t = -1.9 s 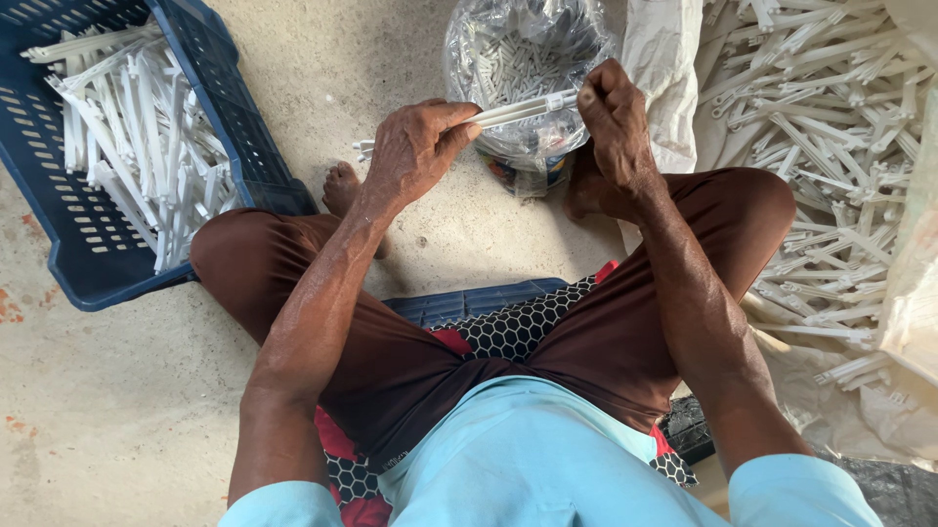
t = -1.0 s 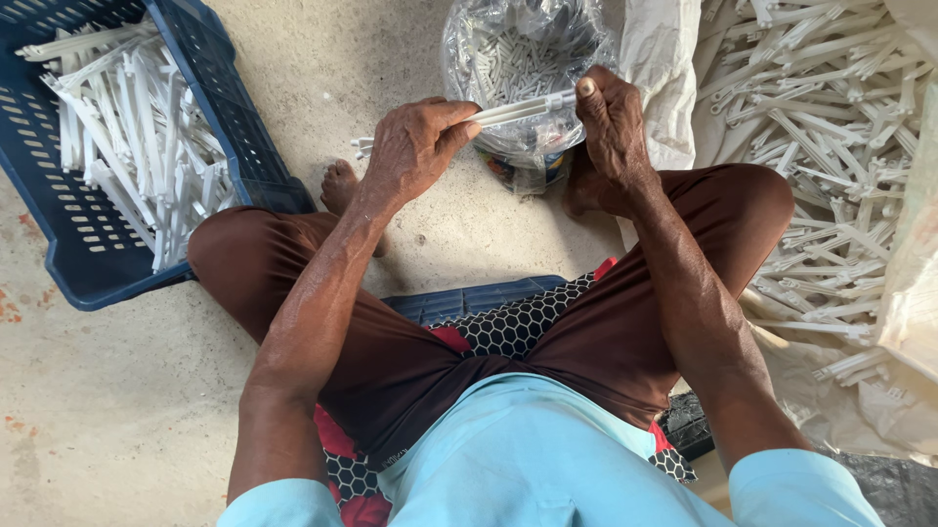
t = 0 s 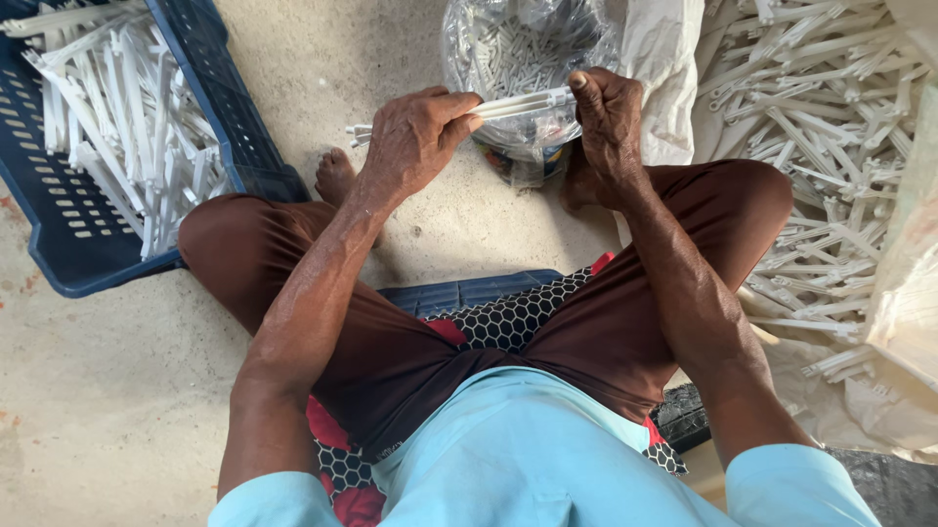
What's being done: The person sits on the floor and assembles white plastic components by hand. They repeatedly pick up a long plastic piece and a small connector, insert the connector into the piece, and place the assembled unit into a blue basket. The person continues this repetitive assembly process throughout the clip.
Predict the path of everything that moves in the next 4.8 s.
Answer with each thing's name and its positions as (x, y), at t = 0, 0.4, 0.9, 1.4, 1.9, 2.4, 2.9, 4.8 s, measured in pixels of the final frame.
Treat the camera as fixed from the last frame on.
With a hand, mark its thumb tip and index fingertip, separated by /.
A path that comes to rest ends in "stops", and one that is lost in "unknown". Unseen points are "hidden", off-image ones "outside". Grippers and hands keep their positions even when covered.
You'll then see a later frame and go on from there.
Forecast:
long white plastic piece: (481, 111) (476, 107) (478, 109) (478, 107) (480, 107) (255, 33) hidden hidden
left hand: (481, 121)/(478, 102) (479, 120)/(474, 103) (478, 123)/(475, 105) (482, 120)/(476, 103) (480, 122)/(475, 104) (261, 55)/(257, 50) (270, 80)/(237, 44) (318, 103)/(305, 74)
right hand: (577, 70)/(575, 107) (569, 80)/(585, 111) (577, 76)/(574, 121) (574, 72)/(582, 111) (578, 67)/(579, 112) (625, 86)/(630, 100) (673, 86)/(653, 94) (766, 217)/(767, 205)

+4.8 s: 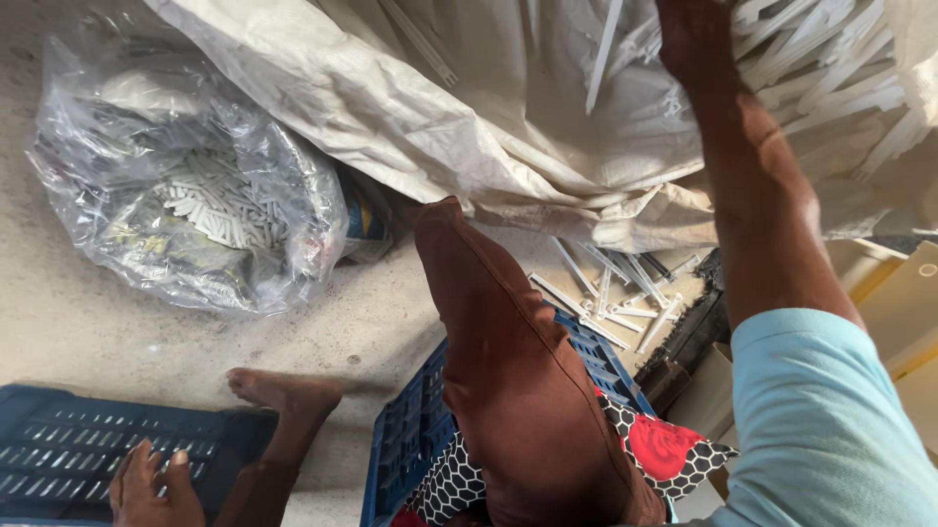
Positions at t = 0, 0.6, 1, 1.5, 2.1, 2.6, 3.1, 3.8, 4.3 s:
bundle of long white plastic pieces: hidden (615, 100) (812, 219) (287, 444) (250, 458) (281, 419) (240, 435) (216, 463) (225, 454)
long white plastic piece: hidden hidden hidden hidden (261, 441) (298, 404) (271, 414) (241, 432) (257, 427)
left hand: (179, 455)/(149, 448) (178, 457)/(146, 454) (185, 467)/(152, 444) (304, 449)/(279, 365) (251, 477)/(252, 408) (300, 423)/(286, 380) (284, 428)/(211, 405) (233, 459)/(204, 427) (242, 454)/(205, 416)
right hand: (672, 12)/outside (649, 79)/(625, 65) (780, 209)/(803, 200) (344, 483)/(331, 493) (214, 459)/(198, 421) (252, 377)/(274, 376) (252, 355)/(283, 362) (256, 388)/(256, 392) (250, 403)/(238, 397)

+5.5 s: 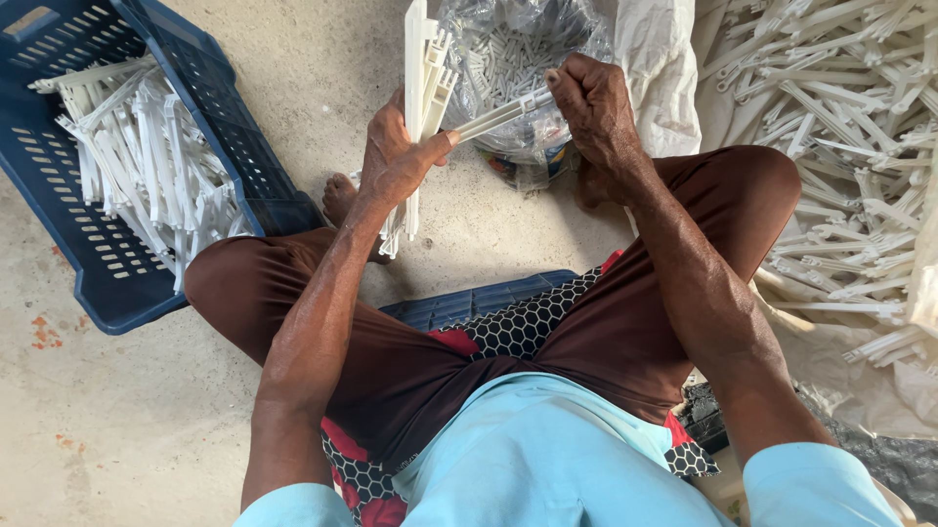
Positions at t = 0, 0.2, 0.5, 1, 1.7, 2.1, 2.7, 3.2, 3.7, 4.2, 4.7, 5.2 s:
long white plastic piece: (466, 132) (466, 132) (465, 129) (465, 131) (464, 132) (463, 131) (456, 133) (457, 132) (456, 131) (451, 130) stops
right hand: (550, 72)/(564, 102) (554, 72)/(563, 108) (556, 78)/(564, 90) (552, 77)/(561, 112) (556, 75)/(560, 105) (551, 83)/(563, 111) (549, 87)/(555, 94) (540, 88)/(553, 112) (541, 81)/(551, 115) (545, 85)/(555, 117) (537, 93)/(551, 106) (551, 82)/(556, 98)

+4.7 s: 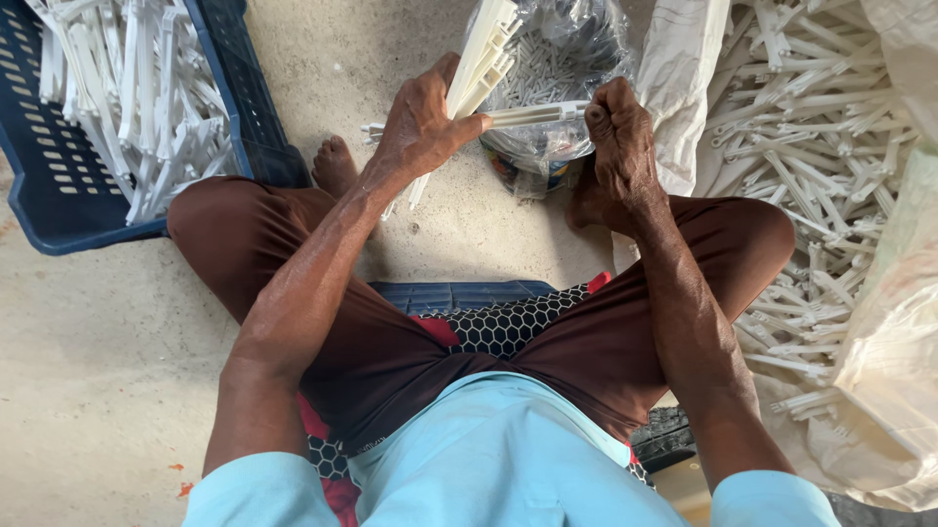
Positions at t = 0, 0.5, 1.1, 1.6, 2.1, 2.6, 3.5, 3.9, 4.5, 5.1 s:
bundle of long white plastic pieces: (466, 91) (468, 90) (469, 90) (476, 93) (476, 94) (478, 96) (483, 94) (484, 91) (400, 82) (302, 70)
long white plastic piece: (487, 120) (489, 118) (489, 114) (488, 116) (490, 116) (494, 114) (488, 112) (489, 110) (329, 106) (129, 101)
right hand: (592, 102)/(597, 118) (604, 95)/(600, 112) (599, 92)/(599, 115) (601, 87)/(595, 129) (598, 92)/(604, 116) (608, 84)/(594, 116) (596, 78)/(594, 124) (595, 81)/(594, 115) (593, 60)/(591, 100) (694, 54)/(684, 78)

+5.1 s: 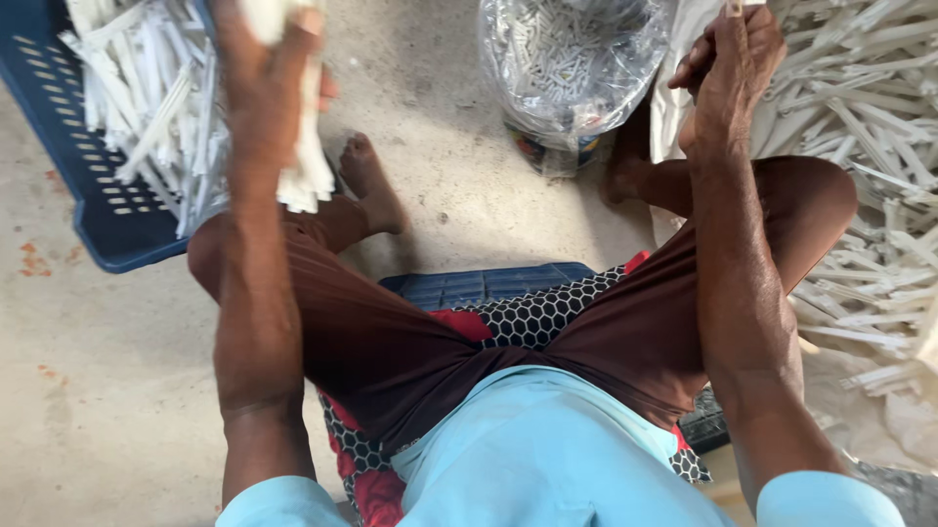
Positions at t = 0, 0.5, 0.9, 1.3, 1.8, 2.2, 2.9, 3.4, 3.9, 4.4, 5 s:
bundle of long white plastic pieces: (293, 88) (370, 54) outside outside (408, 21) (435, 43) (448, 64) (488, 58) (496, 72) (496, 69) (465, 49)
handful of small white connectors: hidden hidden hidden hidden (613, 56) (616, 35) (622, 34) (672, 33) (617, 66) (627, 51) (640, 32)
long white plastic piece: hidden hidden hidden hidden (427, 29) (455, 62) (469, 82) (508, 86) (512, 105) (520, 90) (491, 72)
left hand: (302, 20)/outside (392, 22)/(376, 3) (377, 0)/outside (416, 4)/outside outside (469, 38)/(459, 8) (484, 60)/(480, 44) (516, 56)/(521, 51) (522, 74)/(523, 70) (537, 94)/(523, 54) (502, 52)/(485, 37)
right hand: (721, 6)/(710, 35) (562, 76)/(561, 64) (525, 86)/(526, 87) (562, 30)/(556, 26) (627, 28)/(617, 25) (623, 4)/outside outside outside/(673, 3) (610, 17)/(591, 16) (576, 40)/(573, 48) (653, 5)/(638, 4)

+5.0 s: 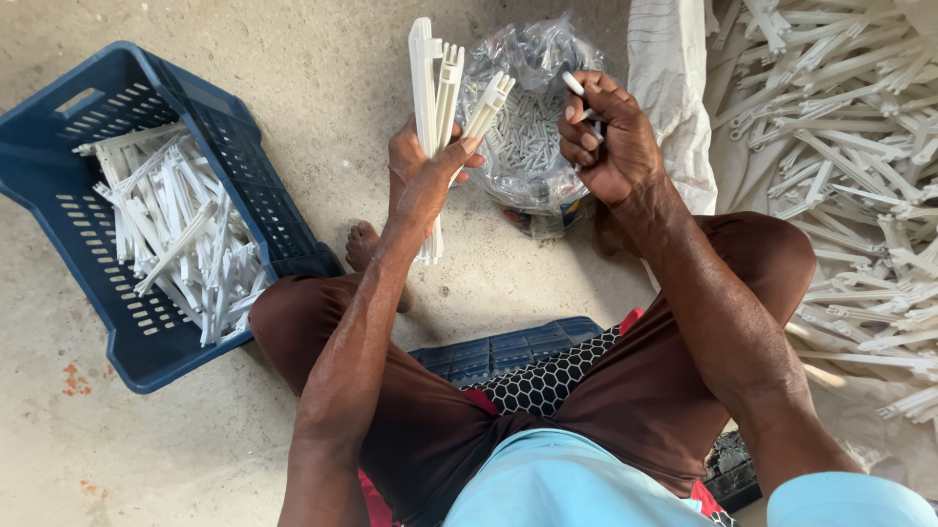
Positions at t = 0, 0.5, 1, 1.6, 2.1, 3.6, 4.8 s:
bundle of long white plastic pieces: (438, 139) (437, 145) (437, 142) (440, 146) (444, 147) (462, 143) (464, 143)
handful of small white connectors: (583, 105) (651, 95) (610, 112) (590, 121) (590, 119) hidden hidden
long white plastic piece: (463, 154) (459, 159) (460, 156) (462, 157) (467, 157) (482, 171) (475, 173)
left hand: (468, 137)/(455, 127) (468, 144)/(455, 135) (468, 144)/(454, 135) (468, 147)/(454, 135) (473, 148)/(465, 131) (490, 171)/(483, 151) (488, 168)/(481, 149)
right hand: (589, 83)/(576, 84) (691, 38)/(665, 68) (621, 55)/(600, 85) (575, 98)/(573, 86) (593, 78)/(583, 84) (548, 115)/(560, 136) (552, 121)/(563, 133)

